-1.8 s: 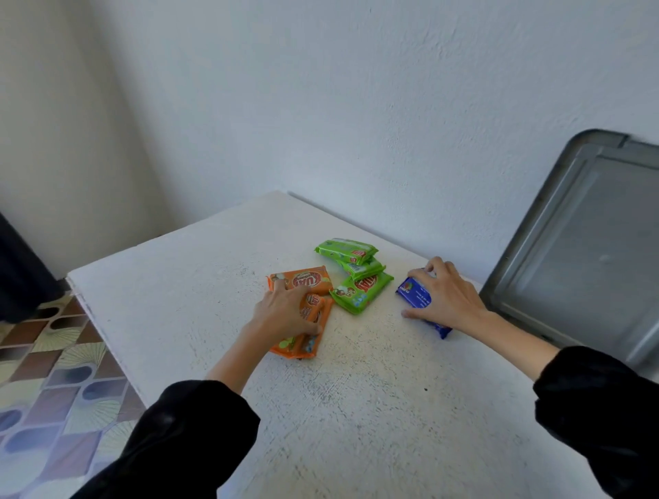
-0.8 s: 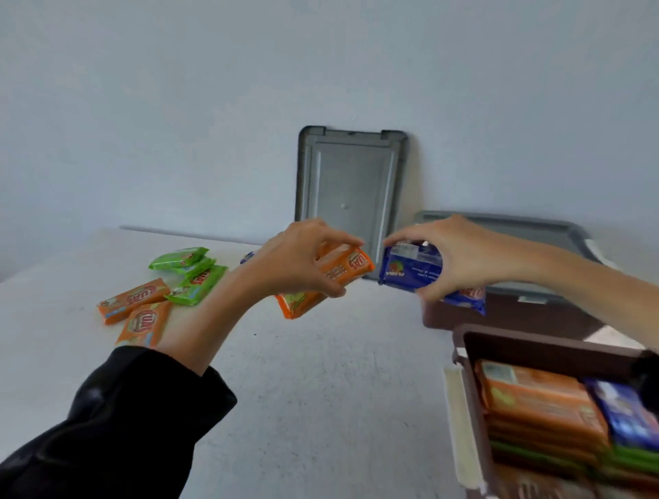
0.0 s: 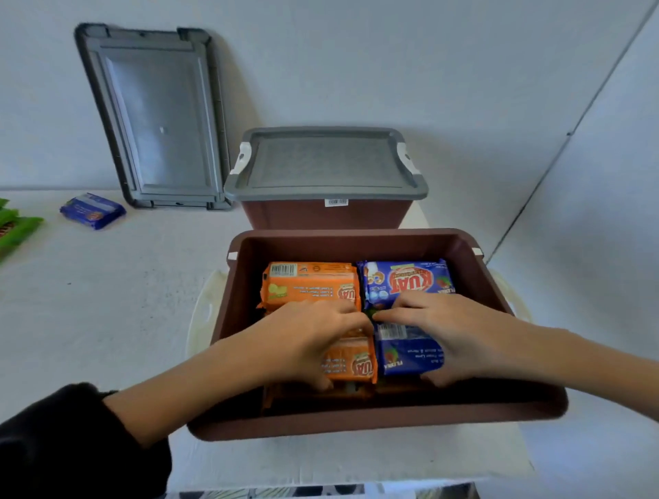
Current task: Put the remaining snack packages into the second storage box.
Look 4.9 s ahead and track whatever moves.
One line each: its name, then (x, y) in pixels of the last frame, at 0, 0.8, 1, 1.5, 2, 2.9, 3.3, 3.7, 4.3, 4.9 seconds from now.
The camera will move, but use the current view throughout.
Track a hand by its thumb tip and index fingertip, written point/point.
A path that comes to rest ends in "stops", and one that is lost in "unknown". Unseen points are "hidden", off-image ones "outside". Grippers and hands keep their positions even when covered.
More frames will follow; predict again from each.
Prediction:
orange snack package: outside outside outside outside outside outside outside outside (265, 311) (319, 367)
green snack package: outside outside outside outside outside outside (4, 180) (163, 177) (411, 311) (411, 355)
left hand: (341, 379)/(383, 322) (352, 317)/(359, 300) (252, 237)/(262, 227) outside outside outside outside (68, 203)/(82, 156) (314, 344)/(347, 275) (336, 385)/(360, 315)
right hand: (404, 374)/(358, 308) (359, 328)/(335, 295) (271, 260)/(251, 223) outside outside outside outside (146, 200)/(110, 156) (387, 337)/(333, 274) (404, 370)/(350, 317)

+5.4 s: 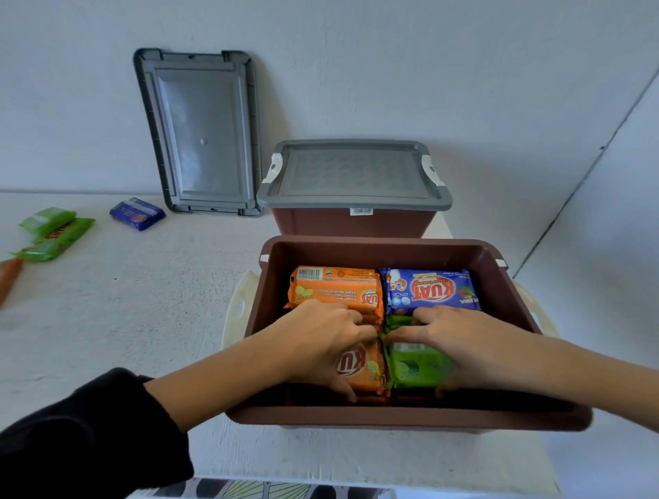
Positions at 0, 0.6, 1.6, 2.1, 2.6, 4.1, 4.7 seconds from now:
orange snack package: (345, 365) (105, 320) (105, 320) (105, 320) (105, 320) hidden hidden
green snack package: (427, 364) hidden hidden hidden (342, 344) hidden hidden
orange snack package: (8, 278) (8, 278) (10, 290) outside (152, 227) (335, 355) (335, 355)
blue snack package: (137, 213) hidden (140, 220) (127, 193) (261, 206) (446, 357) (446, 357)
left hand: (370, 391)/(385, 328) (86, 210)/(95, 208) (26, 277)/(0, 258) (18, 245)/(10, 208) (172, 251)/(204, 196) (326, 273)/(340, 250) (18, 201)/(19, 182)
right hand: (416, 381)/(367, 326) (123, 207)/(104, 177) (121, 222)/(118, 203) (98, 199)/(88, 177) (222, 219)/(201, 179) (352, 292)/(326, 259) (80, 188)/(62, 156)

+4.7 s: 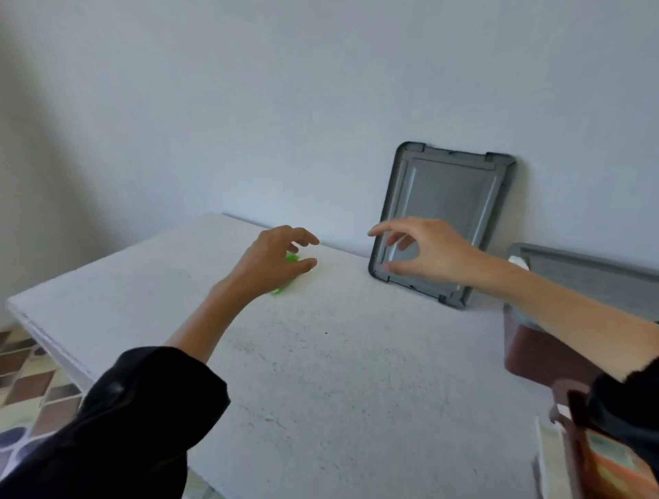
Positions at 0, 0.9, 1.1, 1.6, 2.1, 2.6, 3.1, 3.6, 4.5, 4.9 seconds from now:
green snack package: (283, 283) (276, 276) (274, 281) (263, 288) (261, 283) (308, 267) (454, 348) outside outside outside
green snack package: (291, 258) (275, 258) (283, 260) (291, 265) (305, 266) (383, 256) (556, 348) outside outside outside
left hand: (316, 261)/(318, 244) (282, 287)/(266, 268) (266, 296)/(263, 272) (272, 301)/(276, 272) (270, 295)/(277, 268) (317, 286)/(329, 251) (466, 380)/(492, 327) outside outside (484, 243)/(490, 214)
right hand: (376, 267)/(366, 234) (268, 264)/(272, 242) (279, 267)/(281, 239) (282, 274)/(279, 250) (293, 271)/(285, 246) (368, 266)/(353, 232) (577, 391)/(534, 317) outside outside (532, 275)/(531, 220)

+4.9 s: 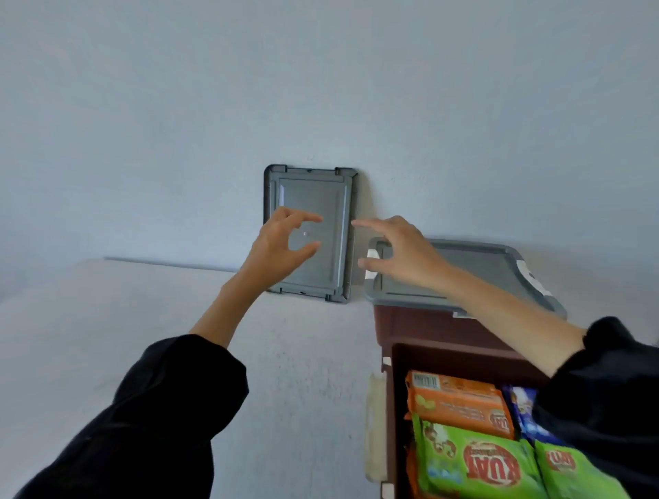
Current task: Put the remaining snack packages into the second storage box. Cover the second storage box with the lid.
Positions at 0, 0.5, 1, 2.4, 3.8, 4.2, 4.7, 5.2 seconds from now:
gray plastic lid: (308, 233) (308, 233) (315, 231) (541, 376) (539, 450) (516, 424) (523, 331) (548, 255)
left hand: (319, 243)/(321, 218) (298, 243)/(282, 209) (300, 252)/(279, 212) (543, 410)/(479, 303) (529, 424)/(503, 371) (452, 384)/(415, 322) (477, 284)/(410, 218) (458, 189)/(400, 142)
right hand: (355, 262)/(350, 219) (321, 254)/(333, 213) (333, 248)/(336, 208) (642, 428)/(644, 329) outside (632, 420)/(642, 381) (656, 280)/outside outside

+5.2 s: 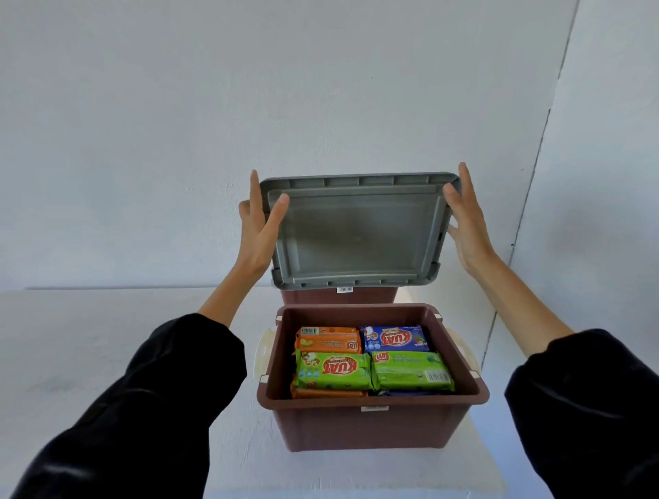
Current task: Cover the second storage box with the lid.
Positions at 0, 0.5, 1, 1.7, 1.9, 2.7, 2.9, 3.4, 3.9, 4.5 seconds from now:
gray plastic lid: (358, 233) (364, 289) (367, 332) (367, 345) (367, 349) (363, 351) (362, 351) (364, 349) (365, 349) (370, 349)
brown storage box: (369, 389) (369, 389) (369, 389) (369, 389) (369, 389) (369, 389) (369, 389) (369, 389) (369, 389) (373, 426)
left hand: (284, 193)/(258, 170) (270, 268)/(283, 256) (293, 322)/(296, 311) (324, 340)/(310, 313) (323, 343)/(308, 318) (310, 325)/(274, 311) (311, 326)/(274, 311) (339, 345)/(314, 302) (340, 356)/(322, 318) (328, 345)/(304, 318)
right hand: (442, 182)/(462, 161) (457, 275)/(445, 252) (447, 322)/(454, 300) (411, 337)/(423, 314) (412, 340)/(429, 314) (393, 339)/(410, 314) (393, 339)/(407, 316) (393, 341)/(406, 316) (396, 341)/(408, 321) (421, 346)/(417, 324)

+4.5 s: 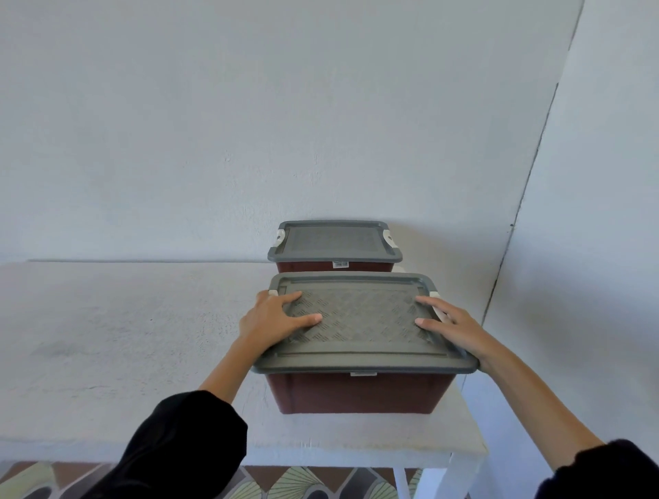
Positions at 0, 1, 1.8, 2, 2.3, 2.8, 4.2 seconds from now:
gray plastic lid: (362, 320) (194, 311) (149, 310) (148, 309) (158, 301) (185, 264) (212, 235)
brown storage box: (360, 387) (57, 365) outside outside outside (64, 278) (139, 236)
left hand: (321, 315)/(299, 290) (153, 306)/(149, 286) (137, 305)/(155, 300) (133, 301)/(145, 313) (148, 293)/(155, 304) (176, 260)/(181, 269) (204, 231)/(206, 242)
right hand: (413, 318)/(410, 297) (233, 312)/(248, 291) (151, 318)/(169, 302) (152, 313)/(168, 303) (164, 304)/(177, 293) (192, 268)/(200, 261) (217, 236)/(223, 233)

